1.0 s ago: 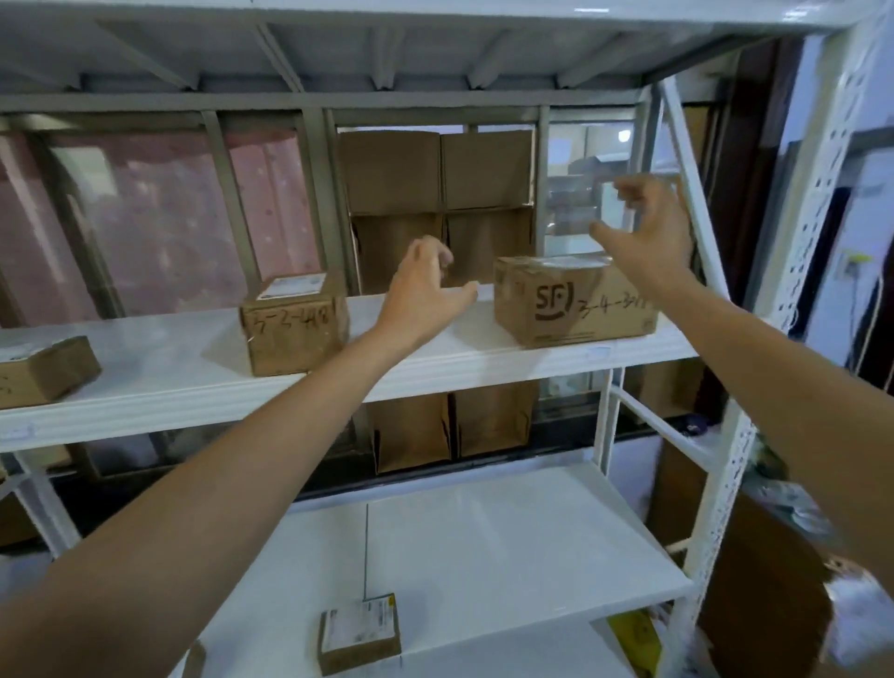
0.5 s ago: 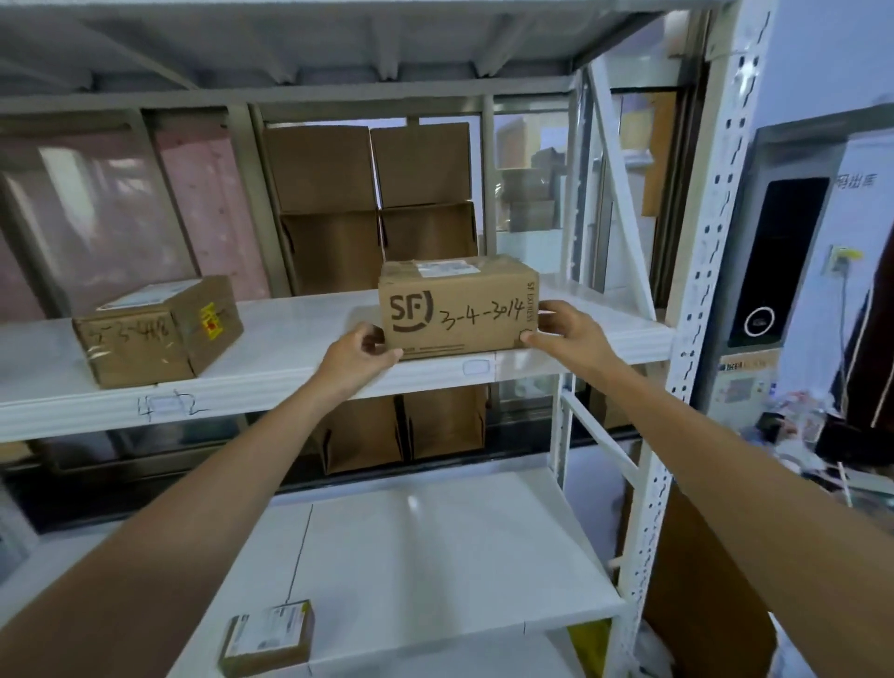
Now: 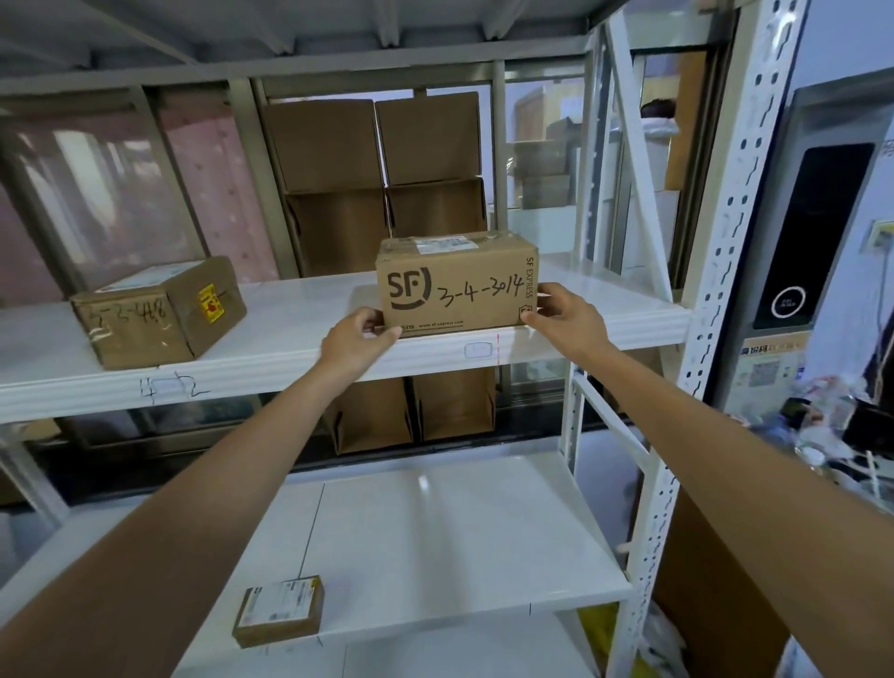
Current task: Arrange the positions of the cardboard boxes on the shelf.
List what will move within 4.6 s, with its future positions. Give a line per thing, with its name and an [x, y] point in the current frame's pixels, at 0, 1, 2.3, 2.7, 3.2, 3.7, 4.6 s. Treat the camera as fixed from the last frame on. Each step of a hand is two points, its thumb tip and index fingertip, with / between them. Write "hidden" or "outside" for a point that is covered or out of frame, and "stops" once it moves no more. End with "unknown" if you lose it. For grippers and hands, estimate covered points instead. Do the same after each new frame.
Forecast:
left hand: [400, 325]/[388, 317] [210, 598]/[212, 584] [205, 610]/[203, 609] [61, 638]/[58, 633] [38, 657]/[38, 657] [52, 651]/[47, 646] [105, 627]/[109, 611]
right hand: [521, 311]/[529, 290] [316, 578]/[329, 563] [305, 584]/[317, 571] [172, 617]/[186, 602] [104, 646]/[129, 625] [117, 638]/[135, 619] [253, 622]/[266, 594]

